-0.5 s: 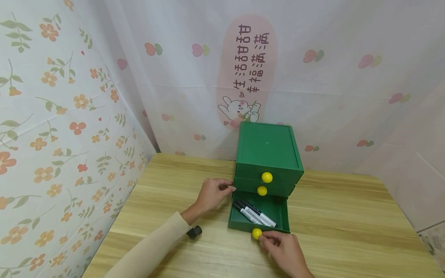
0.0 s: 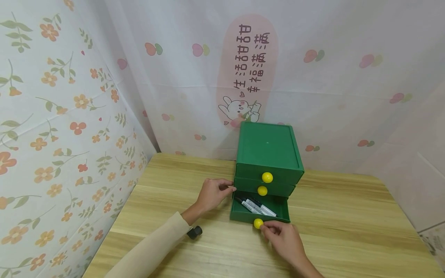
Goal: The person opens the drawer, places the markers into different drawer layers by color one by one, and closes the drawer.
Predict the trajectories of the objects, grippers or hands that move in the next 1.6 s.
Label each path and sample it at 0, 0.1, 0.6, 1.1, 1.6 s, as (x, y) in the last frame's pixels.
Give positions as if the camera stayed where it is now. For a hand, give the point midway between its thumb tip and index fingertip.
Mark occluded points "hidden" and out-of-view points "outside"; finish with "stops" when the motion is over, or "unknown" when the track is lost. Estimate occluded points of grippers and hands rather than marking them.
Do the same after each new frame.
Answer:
green plastic drawer with yellow knob: (259, 211) (259, 209) (260, 204) (260, 201) (260, 199)
right hand: (263, 228) (263, 226) (264, 217) (264, 211) (264, 206)

